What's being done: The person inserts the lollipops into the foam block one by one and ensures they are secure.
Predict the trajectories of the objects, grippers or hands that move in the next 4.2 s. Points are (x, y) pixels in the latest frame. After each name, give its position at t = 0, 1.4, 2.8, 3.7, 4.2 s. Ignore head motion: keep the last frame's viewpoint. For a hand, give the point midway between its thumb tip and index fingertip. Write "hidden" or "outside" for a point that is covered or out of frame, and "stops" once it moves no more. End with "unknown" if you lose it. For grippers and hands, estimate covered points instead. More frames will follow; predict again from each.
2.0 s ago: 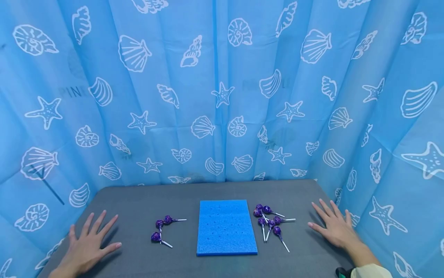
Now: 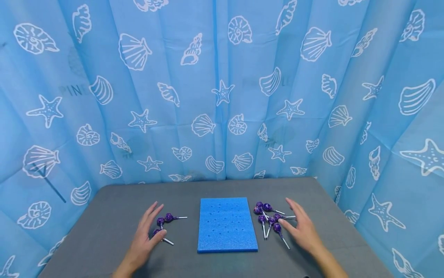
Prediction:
purple lollipop: (268, 207) (268, 207) (266, 205) (267, 202) (261, 190)
left hand: (169, 216) (211, 232) stops
right hand: (287, 209) (271, 201) (270, 204) (270, 201) (263, 189)

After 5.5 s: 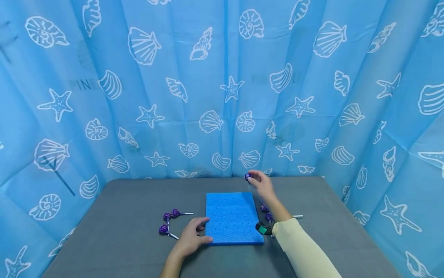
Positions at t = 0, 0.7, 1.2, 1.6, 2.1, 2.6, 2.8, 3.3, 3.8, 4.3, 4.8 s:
purple lollipop: (248, 178) (244, 185) (243, 187) stops
right hand: (253, 175) (249, 182) (249, 184) (248, 187) (250, 187) (253, 187) (255, 188) (264, 191) (270, 196) (270, 201) (269, 202)

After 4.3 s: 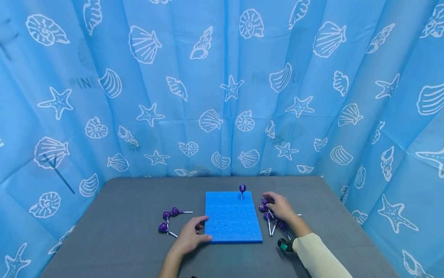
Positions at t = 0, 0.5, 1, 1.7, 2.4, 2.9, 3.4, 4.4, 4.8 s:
purple lollipop: (265, 202) (265, 202) (266, 200) (266, 187) (259, 184) (254, 188) (249, 191) (245, 193) (246, 194)
right hand: (269, 200) (268, 201) (270, 198) (269, 186) (263, 182) (258, 187) (254, 190) stops

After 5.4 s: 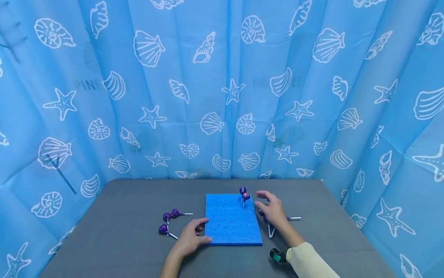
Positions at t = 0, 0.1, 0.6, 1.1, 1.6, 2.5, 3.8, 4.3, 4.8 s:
purple lollipop: (262, 212) (262, 212) (262, 212) (262, 209) (262, 206) (258, 183) (245, 164) (239, 171) (236, 179)
right hand: (261, 198) (262, 199) (264, 204) (263, 208) (263, 204) (260, 183) (248, 164) (242, 170) (240, 177)

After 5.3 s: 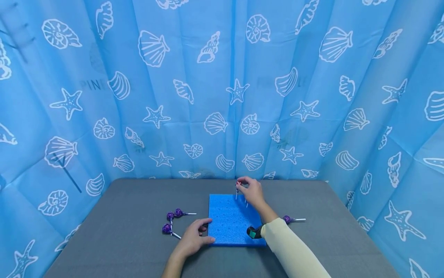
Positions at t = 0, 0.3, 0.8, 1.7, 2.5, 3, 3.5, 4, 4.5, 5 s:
right hand: (242, 183) (241, 184) (240, 188) (242, 185) (257, 187) (266, 195) (271, 206) (272, 212) (273, 216) (272, 217)

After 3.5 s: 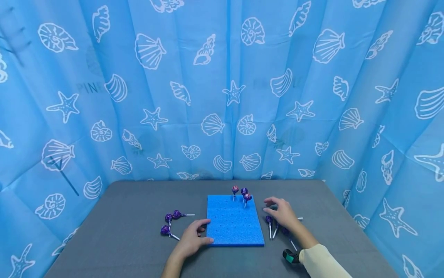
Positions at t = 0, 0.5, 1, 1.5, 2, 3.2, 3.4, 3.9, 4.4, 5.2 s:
purple lollipop: (268, 219) (268, 219) (268, 220) (268, 218) (269, 215) (260, 182) (257, 178) (251, 174) (242, 176) (230, 185)
right hand: (269, 205) (269, 211) (270, 215) (270, 216) (270, 213) (261, 182) (259, 177) (252, 173) (244, 176) (231, 185)

